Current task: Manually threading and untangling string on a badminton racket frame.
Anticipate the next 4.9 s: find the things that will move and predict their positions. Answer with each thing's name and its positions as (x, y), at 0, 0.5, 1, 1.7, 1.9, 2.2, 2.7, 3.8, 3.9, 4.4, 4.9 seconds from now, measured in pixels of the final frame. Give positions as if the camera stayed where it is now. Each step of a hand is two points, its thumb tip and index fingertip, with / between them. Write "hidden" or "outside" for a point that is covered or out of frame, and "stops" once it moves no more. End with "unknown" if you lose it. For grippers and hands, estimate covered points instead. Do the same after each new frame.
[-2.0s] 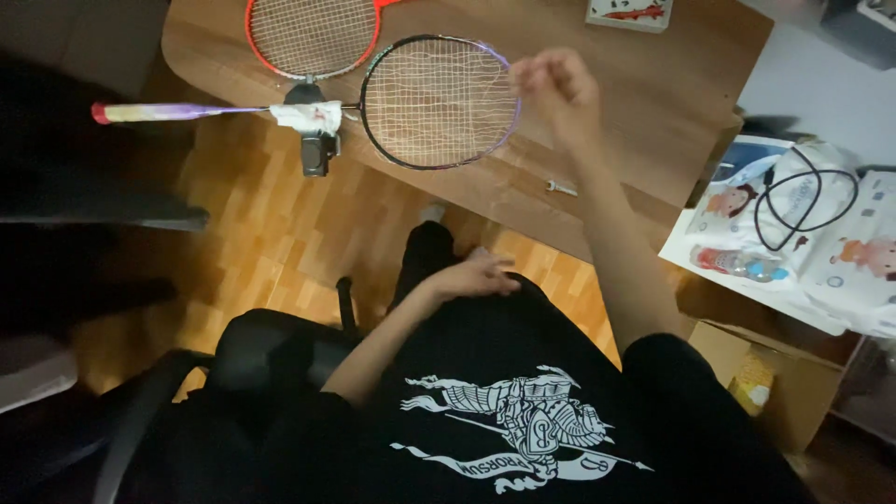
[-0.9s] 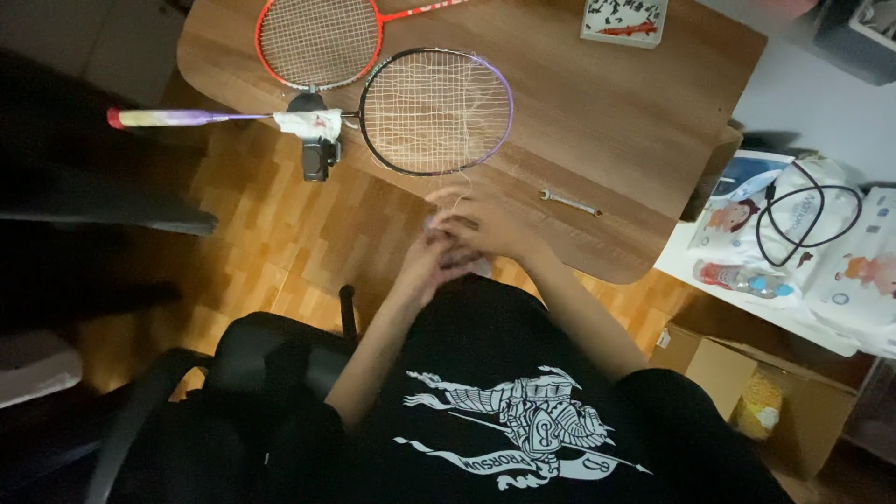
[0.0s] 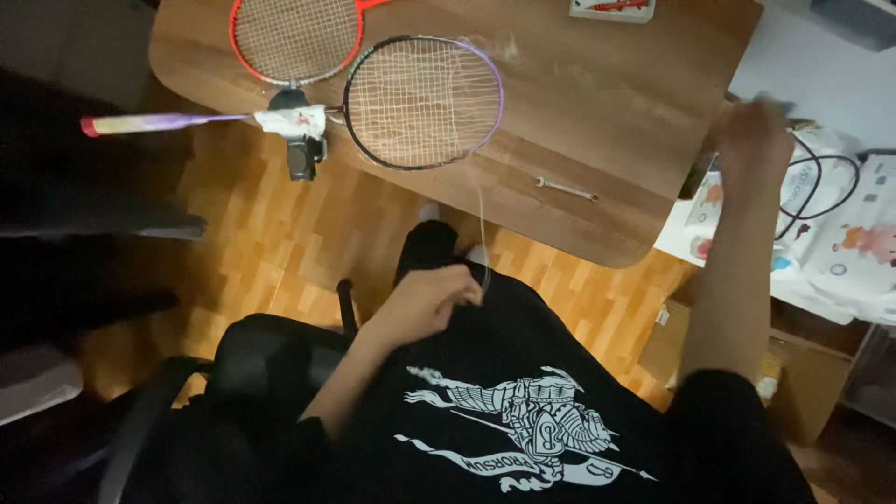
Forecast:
thin white racket string: (482, 224) (471, 195) (499, 182) (474, 159) (467, 158) (461, 161) (457, 153) stops
left hand: (456, 299)/(472, 299) (479, 240)/(485, 234) (481, 214)/(483, 205) (476, 196)/(473, 184) (475, 191)/(472, 175) (465, 180)/(472, 170) (462, 166)/(470, 166) (455, 163)/(462, 161) stops
right hand: (760, 112)/(757, 104) (467, 218)/(467, 214) (485, 212)/(487, 187) (480, 143)/(481, 148) (466, 147)/(473, 155) (465, 151)/(472, 157) (468, 149)/(478, 155) (477, 144)/(477, 148) (472, 145)/(468, 153) (481, 144)/(482, 150) (481, 140)/(491, 151)

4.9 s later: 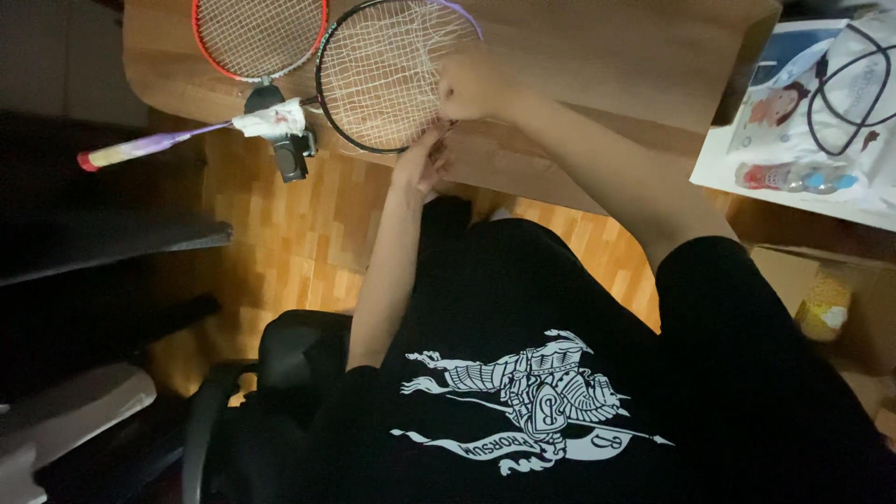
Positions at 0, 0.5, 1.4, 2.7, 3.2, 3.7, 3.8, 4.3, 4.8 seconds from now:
thin white racket string: (437, 115) (442, 114) (450, 103) (446, 102) (447, 105) (451, 107) (465, 134) (469, 273) (466, 329)
left hand: (438, 129)/(445, 126) (445, 122)/(455, 121) (446, 116)/(456, 114) (447, 113)/(454, 108) (446, 108)/(458, 108) (464, 139)/(463, 129) (478, 173)/(476, 161) (422, 308)/(440, 310) (409, 320)/(423, 322)
right hand: (457, 96)/(468, 106) (458, 94)/(457, 91) (453, 96)/(454, 101) (459, 87)/(458, 101) (457, 85)/(467, 91) (454, 87)/(465, 96) (458, 93)/(479, 109) (509, 180)/(511, 190) (596, 311)/(571, 316)

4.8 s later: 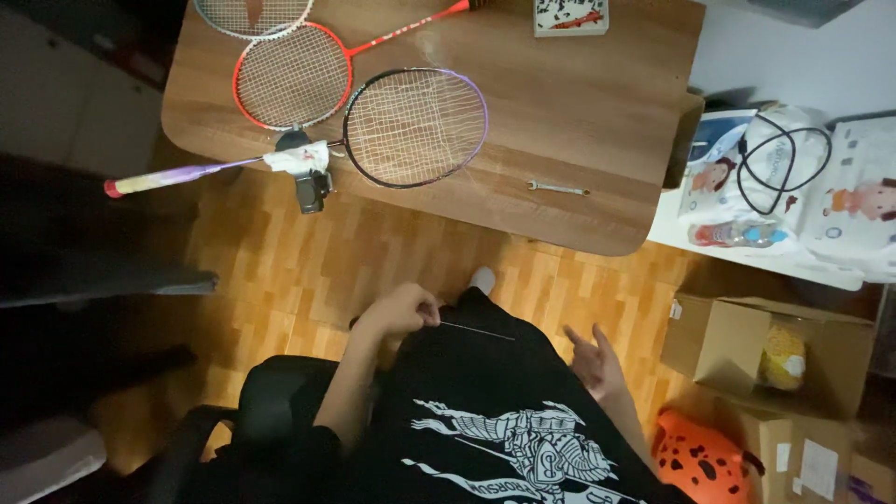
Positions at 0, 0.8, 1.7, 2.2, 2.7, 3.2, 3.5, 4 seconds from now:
thin white racket string: (476, 330) (487, 226) (492, 233) (465, 215) (473, 233) (477, 240) (461, 211) (470, 239)
left hand: (423, 322)/(436, 324) (520, 320)/(526, 326) (443, 288)/(450, 287) (482, 228)/(484, 223) (477, 316)/(481, 318) (473, 303)/(476, 305) (460, 267)/(466, 260) (434, 292)/(422, 274)
right hand: (596, 326)/(573, 332) (544, 404)/(550, 389) (514, 314)/(521, 318) (556, 405)/(559, 400) (475, 194)/(473, 188) (470, 181)/(471, 187) (464, 254)/(468, 231) (497, 219)/(497, 214)

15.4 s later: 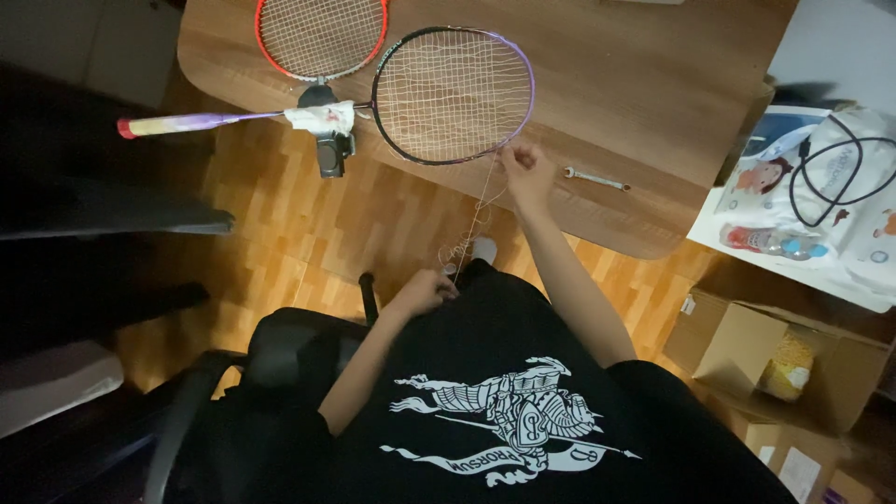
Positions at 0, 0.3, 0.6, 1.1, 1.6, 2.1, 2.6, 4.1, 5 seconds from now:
thin white racket string: (475, 224) (474, 221) (484, 203) (486, 176) (486, 188) (499, 183) (504, 179) stops
left hand: (443, 297)/(454, 297) (445, 295)/(456, 294) (468, 255)/(451, 223) (486, 154)/(487, 155) (493, 160)/(488, 155) (508, 163)/(504, 174) (517, 137)/(510, 168) (508, 142)/(497, 161) (508, 132)/(494, 153)

